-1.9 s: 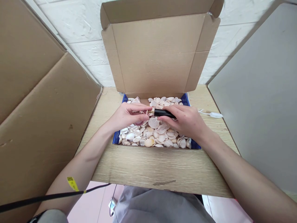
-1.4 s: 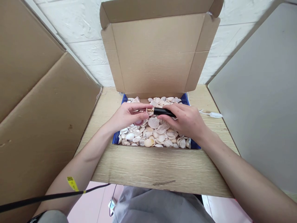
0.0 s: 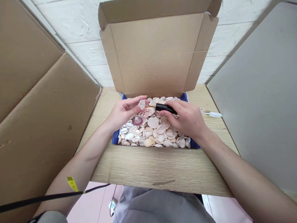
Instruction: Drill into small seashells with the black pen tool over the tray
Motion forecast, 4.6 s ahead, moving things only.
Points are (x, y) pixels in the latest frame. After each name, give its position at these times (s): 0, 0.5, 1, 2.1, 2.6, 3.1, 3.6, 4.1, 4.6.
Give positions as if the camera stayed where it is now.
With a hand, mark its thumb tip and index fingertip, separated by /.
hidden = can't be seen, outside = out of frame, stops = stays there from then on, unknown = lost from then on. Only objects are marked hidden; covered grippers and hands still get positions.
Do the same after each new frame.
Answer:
small white seashell: (142, 104) (142, 105) (143, 106) (144, 109) (147, 111) (145, 109) (142, 108) (141, 109) (143, 106)
left hand: (144, 107)/(147, 97) (143, 107)/(146, 97) (144, 108)/(148, 98) (147, 112)/(150, 106) (150, 113)/(153, 107) (148, 107)/(151, 105) (144, 102)/(149, 104) (143, 99)/(147, 103) (144, 103)/(150, 100)
right hand: (161, 112)/(163, 106) (161, 113)/(163, 108) (162, 111)/(164, 105) (161, 113)/(165, 109) (159, 115)/(163, 106) (162, 111)/(164, 104) (164, 109)/(165, 102) (163, 109)/(165, 102) (164, 106)/(167, 101)

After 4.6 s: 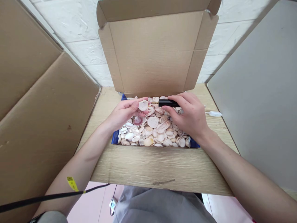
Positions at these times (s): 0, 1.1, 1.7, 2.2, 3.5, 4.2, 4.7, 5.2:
black pen-shaped mini drill: (170, 103) (168, 108) (169, 104) (168, 107) (166, 111) (165, 111) (165, 108) (164, 112)
small white seashell: (143, 105) (142, 107) (143, 109) (142, 108) (145, 112) (145, 113) (145, 112) (145, 111)
left hand: (144, 103)/(149, 100) (144, 103)/(149, 105) (145, 107)/(149, 109) (143, 107)/(149, 103) (149, 114)/(152, 109) (149, 116)/(152, 108) (148, 116)/(151, 107) (149, 113)/(152, 106)
right hand: (163, 106)/(167, 100) (161, 110)/(166, 107) (165, 107)/(167, 100) (162, 110)/(166, 106) (158, 115)/(163, 110) (158, 115)/(163, 109) (162, 112)/(159, 104) (158, 116)/(160, 110)

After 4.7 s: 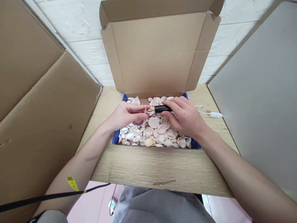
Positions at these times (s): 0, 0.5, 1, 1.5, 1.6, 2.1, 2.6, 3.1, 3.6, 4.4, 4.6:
black pen-shaped mini drill: (166, 108) (165, 112) (168, 110) (169, 109) (169, 108) (169, 106) (168, 107) (169, 106) stops
small white seashell: (146, 112) (146, 111) (146, 107) (142, 103) (141, 103) (141, 104) (142, 104) (142, 105) (143, 109) (144, 110) (145, 110)
left hand: (150, 116)/(152, 107) (150, 113)/(153, 106) (151, 111)/(153, 105) (145, 104)/(148, 98) (143, 102)/(147, 98) (142, 101)/(147, 99) (143, 102)/(148, 99) (143, 102)/(149, 101) (145, 106)/(150, 106) (147, 109)/(150, 106) (148, 110)/(152, 108)
right hand: (163, 112)/(160, 105) (159, 116)/(161, 110) (165, 111)/(163, 102) (161, 111)/(165, 105) (161, 111)/(166, 105) (162, 109)/(165, 103) (162, 109)/(165, 104) (163, 109)/(165, 101) (168, 105)/(167, 100) stops

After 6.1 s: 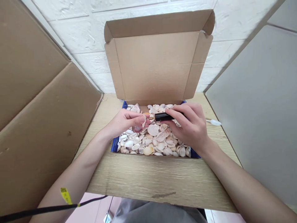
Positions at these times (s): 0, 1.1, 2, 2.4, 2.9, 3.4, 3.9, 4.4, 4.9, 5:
black pen-shaped mini drill: (167, 116) (167, 119) (165, 119) (167, 117) (168, 115) (167, 114) (168, 110) stops
small white seashell: (144, 121) (148, 118) (147, 117) (145, 115) (141, 112) (141, 114) (141, 116) stops
left hand: (147, 119)/(149, 123) (152, 127)/(154, 111) (152, 122)/(153, 113) (148, 117)/(151, 110) (140, 110)/(147, 105) (141, 110)/(147, 107) (143, 112)/(149, 111) (143, 113)/(149, 115) (144, 114)/(151, 112) (144, 114)/(151, 112)
right hand: (165, 117)/(166, 112) (160, 121)/(165, 118) (160, 122)/(164, 119) (161, 119)/(165, 116) (163, 117)/(166, 114) (162, 116)/(166, 111) (165, 113)/(166, 105) (166, 113)/(168, 105) (164, 114)/(168, 106) (164, 114)/(167, 106)

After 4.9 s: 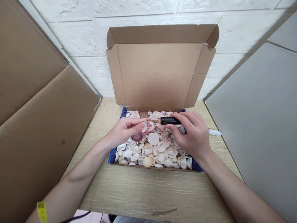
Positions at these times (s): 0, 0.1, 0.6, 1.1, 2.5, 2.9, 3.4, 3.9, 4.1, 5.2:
left hand: (147, 124)/(153, 121) (146, 124)/(153, 121) (146, 124)/(151, 123) (147, 125)/(150, 124) (148, 125)/(150, 128) (146, 123)/(151, 121) (146, 121)/(149, 120) (146, 121)/(150, 119) (146, 121)/(149, 118) (150, 123)/(152, 118)

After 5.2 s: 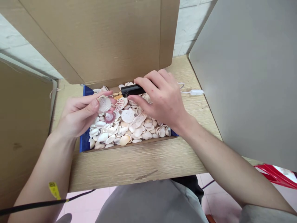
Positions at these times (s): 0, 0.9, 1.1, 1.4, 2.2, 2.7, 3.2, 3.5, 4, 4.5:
black pen-shaped mini drill: (135, 90) (136, 89) (136, 90) (137, 90) (138, 91) (133, 94) (132, 101) (128, 103) (129, 108) (129, 109)
small white seashell: (104, 103) (101, 105) (102, 105) (103, 106) (105, 104) (105, 110) (108, 112) (108, 116) (106, 112) (96, 117)
left hand: (103, 102)/(110, 94) (100, 103)/(109, 94) (100, 104)/(108, 95) (100, 106)/(109, 95) (104, 103)/(111, 93) (105, 107)/(114, 102) (110, 115)/(115, 98) (111, 117)/(107, 106) (110, 117)/(106, 107) (92, 114)/(99, 109)
right hand: (129, 98)/(135, 84) (127, 98)/(134, 83) (128, 99)/(134, 83) (129, 98)/(133, 84) (130, 97)/(134, 86) (134, 95)/(129, 89) (126, 110)/(128, 95) (127, 108)/(124, 99) (123, 115)/(126, 102) (122, 116)/(126, 103)

